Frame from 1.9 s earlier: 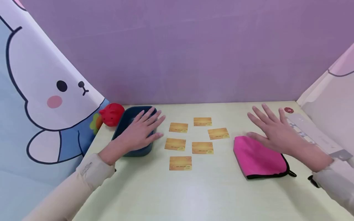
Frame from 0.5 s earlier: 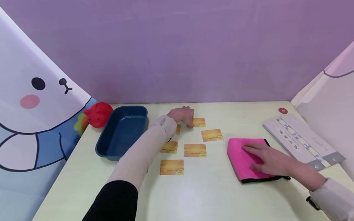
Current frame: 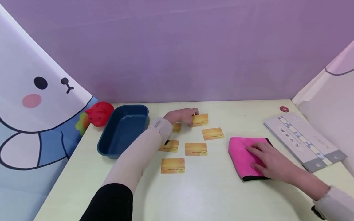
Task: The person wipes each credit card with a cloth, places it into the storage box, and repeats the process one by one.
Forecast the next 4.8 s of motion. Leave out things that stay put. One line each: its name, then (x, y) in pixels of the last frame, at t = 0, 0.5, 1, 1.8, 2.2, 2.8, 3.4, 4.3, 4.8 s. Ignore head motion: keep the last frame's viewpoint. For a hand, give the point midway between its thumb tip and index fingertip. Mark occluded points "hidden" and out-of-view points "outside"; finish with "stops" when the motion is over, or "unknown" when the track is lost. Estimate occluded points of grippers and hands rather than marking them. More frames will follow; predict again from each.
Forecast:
pink cloth with black trim: (253, 159) (249, 158) (246, 112) (198, 107) (209, 104) (216, 97) (202, 108) (230, 97) (230, 96)
gold credit card: (200, 120) (199, 111) (193, 106) (195, 110) (196, 112) (195, 108) (194, 106) (193, 102) (193, 107)
left hand: (195, 122) (195, 110) (186, 102) (187, 110) (191, 108) (187, 105) (189, 110) (187, 106) (187, 107)
right hand: (248, 157) (248, 157) (249, 113) (197, 115) (213, 106) (221, 100) (203, 112) (237, 98) (239, 98)

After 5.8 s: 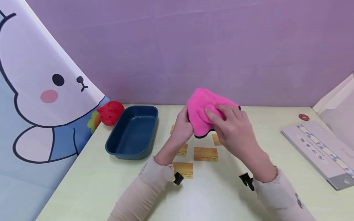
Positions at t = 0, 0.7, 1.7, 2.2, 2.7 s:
pink cloth with black trim: (208, 110) (241, 96) (206, 112) (207, 111) (214, 107)
left hand: (200, 110) (195, 105) (198, 112) (197, 111) (200, 110)
right hand: (210, 116) (248, 97) (207, 120) (211, 116) (219, 111)

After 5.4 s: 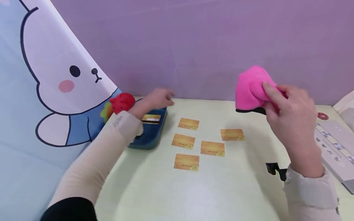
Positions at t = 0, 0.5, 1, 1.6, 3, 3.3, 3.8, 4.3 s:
pink cloth with black trim: (254, 91) (255, 92) (255, 92) (258, 90) (221, 103) (235, 101) (255, 88) (219, 104)
gold credit card: (189, 124) (190, 124) (193, 125) (212, 103) hidden (217, 105) (213, 96) hidden
left hand: (173, 102) (188, 125) (195, 122) (207, 101) (214, 103) (212, 100) (202, 93) (212, 102)
right hand: (267, 92) (266, 94) (266, 94) (270, 92) (224, 110) (241, 102) (265, 92) (223, 110)

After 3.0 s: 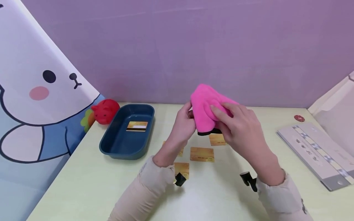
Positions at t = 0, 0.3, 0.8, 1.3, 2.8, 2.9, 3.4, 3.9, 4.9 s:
pink cloth with black trim: (209, 108) (222, 106) (242, 93) (207, 110) (246, 97) (247, 97) (246, 97) (248, 93) (210, 107)
gold credit card: hidden (205, 110) (201, 101) hidden (210, 98) (211, 98) (205, 101) (206, 101) (207, 103)
left hand: (202, 108) (200, 105) (190, 98) (200, 107) (201, 105) (199, 105) (196, 105) (196, 99) (200, 108)
right hand: (213, 115) (229, 107) (251, 96) (212, 115) (257, 98) (258, 98) (257, 98) (260, 95) (216, 113)

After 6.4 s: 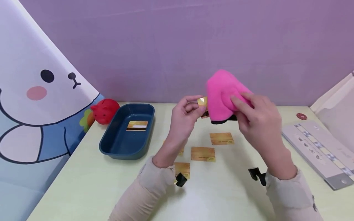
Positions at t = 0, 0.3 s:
pink cloth with black trim: (225, 96) (244, 90)
left hand: (203, 103) (196, 97)
right hand: (233, 102) (255, 92)

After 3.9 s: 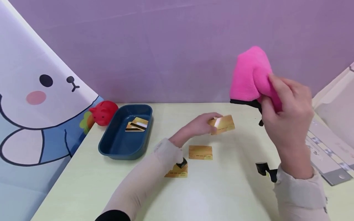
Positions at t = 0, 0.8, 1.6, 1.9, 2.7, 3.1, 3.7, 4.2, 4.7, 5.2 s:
pink cloth with black trim: (253, 78) (253, 80) (206, 104) (210, 102) (242, 88) (204, 107) (208, 105) (227, 98) (241, 88) (246, 84)
gold credit card: (222, 125) (199, 96) hidden hidden (201, 101) (201, 102) (201, 103) (201, 103) (198, 87) (196, 96)
left hand: (220, 125) (189, 94) (199, 106) (200, 105) (191, 96) (195, 104) (195, 102) (189, 96) (187, 94) (187, 102)
right hand: (269, 83) (266, 82) (207, 115) (210, 112) (248, 92) (206, 113) (211, 111) (232, 102) (251, 92) (257, 88)

